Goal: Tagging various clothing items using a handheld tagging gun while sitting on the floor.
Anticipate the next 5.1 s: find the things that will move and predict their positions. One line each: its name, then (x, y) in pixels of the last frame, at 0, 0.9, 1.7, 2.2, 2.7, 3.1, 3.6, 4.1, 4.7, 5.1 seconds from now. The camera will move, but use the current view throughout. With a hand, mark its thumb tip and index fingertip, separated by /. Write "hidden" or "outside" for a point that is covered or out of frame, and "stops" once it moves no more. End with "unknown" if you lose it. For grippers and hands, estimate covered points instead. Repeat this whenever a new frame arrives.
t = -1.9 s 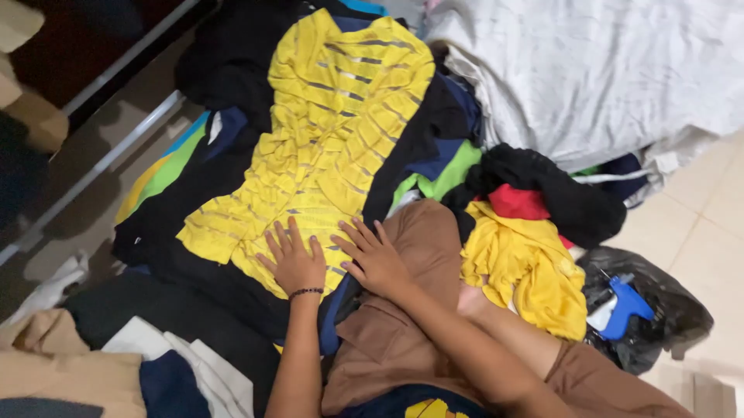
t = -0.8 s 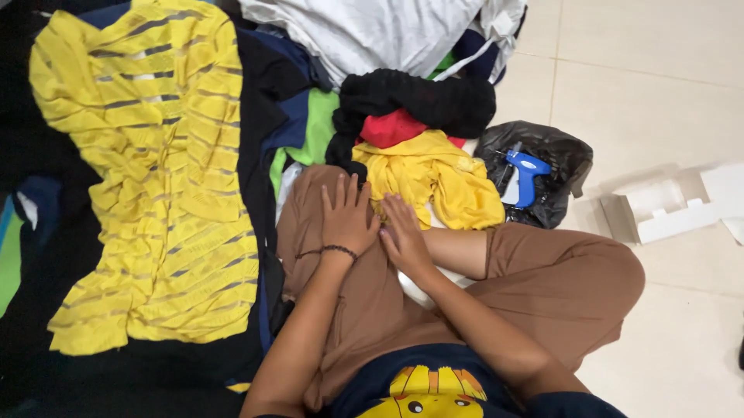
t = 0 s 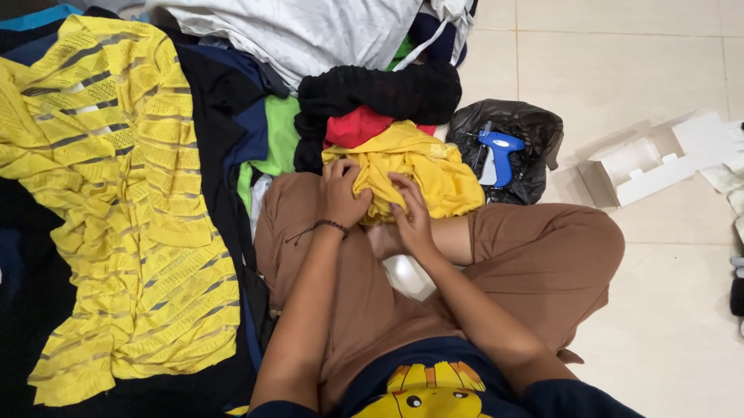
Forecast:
plain yellow shirt: (405, 171) (404, 192) (400, 205) (396, 206) (409, 215) (414, 222) (407, 216) (404, 215) (399, 216) (396, 215)
left hand: (368, 190)/(363, 179) (339, 204)/(339, 201) (335, 193)/(349, 204) (362, 218)/(365, 205) (392, 214)/(411, 201) (426, 215)/(439, 177) (398, 189)/(384, 196) (373, 183)/(355, 168) (362, 184)/(351, 173) (358, 171)/(345, 169)
right hand: (389, 202)/(384, 197) (425, 202)/(426, 222) (430, 198)/(427, 193) (400, 244)/(383, 242) (457, 192)/(453, 189) (483, 214)/(493, 196) (467, 200)/(483, 173) (474, 179)/(467, 190) (480, 180)/(473, 162) (446, 218)/(450, 175)

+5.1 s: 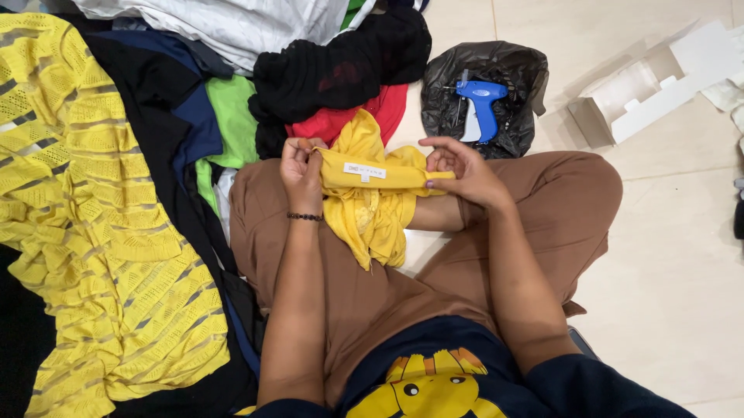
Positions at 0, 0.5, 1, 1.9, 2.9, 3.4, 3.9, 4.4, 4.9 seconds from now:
plain yellow shirt: (370, 192) (373, 189) (373, 190) (385, 199) (376, 209) stops
left hand: (321, 150)/(306, 150) (324, 146)/(322, 142) (317, 156)/(316, 137) (386, 165)/(382, 144) (400, 167)/(403, 160) (407, 172)/(405, 163) (404, 168)/(403, 160) (395, 165)/(395, 157) (401, 169)/(401, 165)
right hand: (421, 189)/(420, 141) (467, 151)/(456, 152) (464, 142)/(454, 142) (441, 154)/(434, 156) (410, 173)/(412, 160) (416, 171)/(416, 162) (412, 171)/(411, 162) (440, 152)/(440, 150) (401, 181)/(421, 127)

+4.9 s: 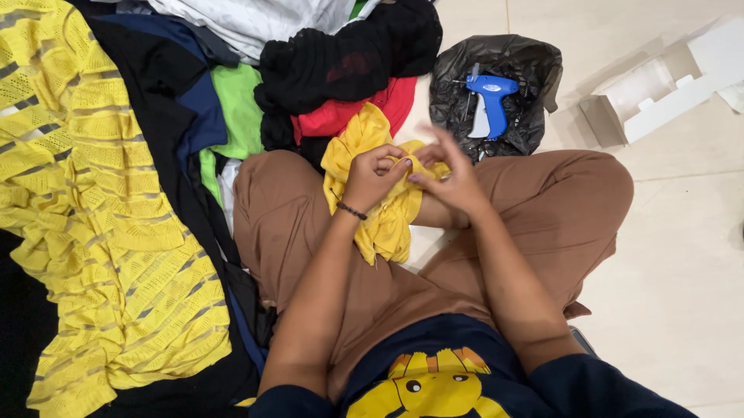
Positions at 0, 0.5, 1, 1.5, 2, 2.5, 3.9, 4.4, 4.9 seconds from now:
plain yellow shirt: (386, 203) (380, 194) (374, 200) (376, 203) (375, 204) (378, 205) (391, 195) (397, 197) (403, 196)
left hand: (407, 165)/(407, 161) (380, 182)/(390, 137) (384, 171)/(390, 140) (390, 177)/(396, 144) (394, 170)/(397, 162) (395, 170)/(395, 165) (404, 177)/(403, 174) (401, 179)/(400, 175) (414, 177)/(411, 171)
right hand: (407, 177)/(429, 122) (452, 147)/(438, 148) (398, 180)/(397, 167) (403, 168)/(404, 166) (403, 166)/(405, 165) (401, 169)/(400, 159) (450, 143)/(447, 143) (494, 135)/(492, 128) (502, 146)/(499, 144)

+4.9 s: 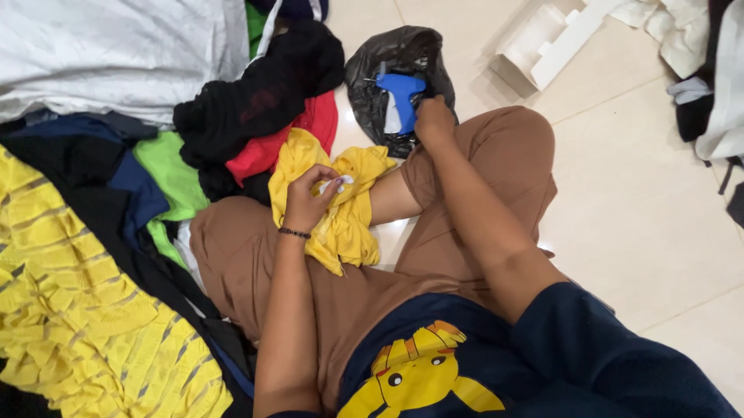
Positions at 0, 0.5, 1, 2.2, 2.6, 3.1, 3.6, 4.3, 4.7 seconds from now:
plain yellow shirt: (339, 203) (343, 207) (348, 206) (343, 203) (340, 204) (335, 203) (328, 213) stops
black-and-white striped hang tag: hidden hidden hidden (415, 103) (410, 103) (377, 113) (355, 193) stops
left hand: (342, 182)/(338, 177) (375, 175)/(372, 169) (368, 179)/(367, 174) (354, 173)/(351, 173) (350, 171)/(348, 171) (329, 166)/(333, 155) (341, 173)/(339, 165) (344, 178)/(347, 170) (343, 179)/(345, 169)
right hand: (425, 117)/(423, 116) (433, 113)/(432, 103) (432, 105)/(433, 94) (430, 96)/(431, 92) (425, 98)/(427, 90) (396, 120)/(385, 112) (347, 175)/(342, 154) (348, 178)/(352, 165) (352, 178)/(352, 168)

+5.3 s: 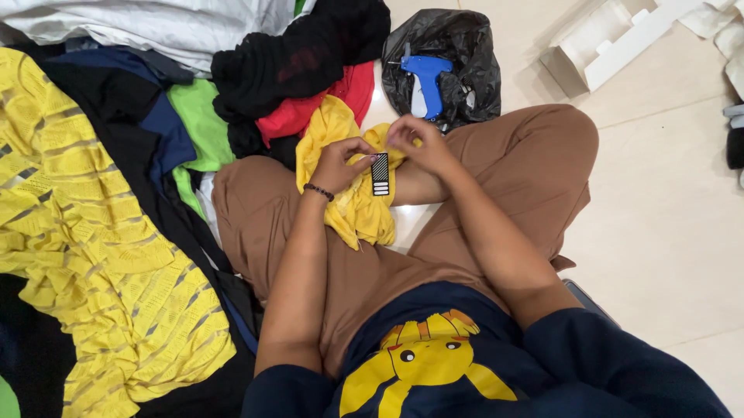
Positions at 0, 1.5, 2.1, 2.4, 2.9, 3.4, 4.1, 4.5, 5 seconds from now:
blue tagging gun: (424, 79) (407, 148) (402, 151) stops
black-and-white striped hang tag: (380, 174) (372, 157) stops
left hand: (377, 162)/(375, 154) (359, 144)/(355, 136) (356, 143)/(355, 133) (358, 141)/(357, 131) (350, 132)/(358, 131) (360, 142)/(357, 131) (366, 146)/(364, 133) stops
right hand: (388, 143)/(388, 133) (381, 155)/(392, 136) (382, 161)/(391, 140) (377, 158)/(383, 148) (376, 153)/(380, 145) (371, 161)/(377, 144) (380, 153)/(383, 164) (379, 154)/(388, 169) (365, 156)/(380, 151)

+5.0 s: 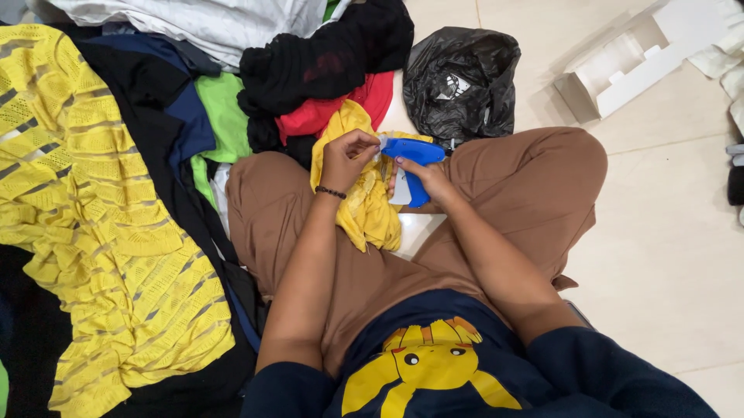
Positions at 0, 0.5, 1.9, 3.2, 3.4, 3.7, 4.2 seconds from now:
plain yellow shirt: (364, 193) (363, 193) (364, 184) (361, 173) stops
blue tagging gun: (412, 159) (418, 153) (460, 109) (461, 99) stops
black-and-white striped hang tag: (384, 165) (382, 161) (377, 144) (408, 144) (401, 148) stops
left hand: (379, 151)/(378, 142) (367, 143)/(368, 138) (354, 140)/(346, 124) (331, 136)/(326, 125) (332, 134)/(323, 147) (309, 128)/(319, 141) (320, 141)/(308, 151)
right hand: (381, 162)/(394, 158) (396, 157)/(402, 151) (439, 118)/(466, 109) (413, 134)/(412, 133) (402, 138)/(408, 131) (396, 149)/(398, 143) (442, 134)/(443, 133)

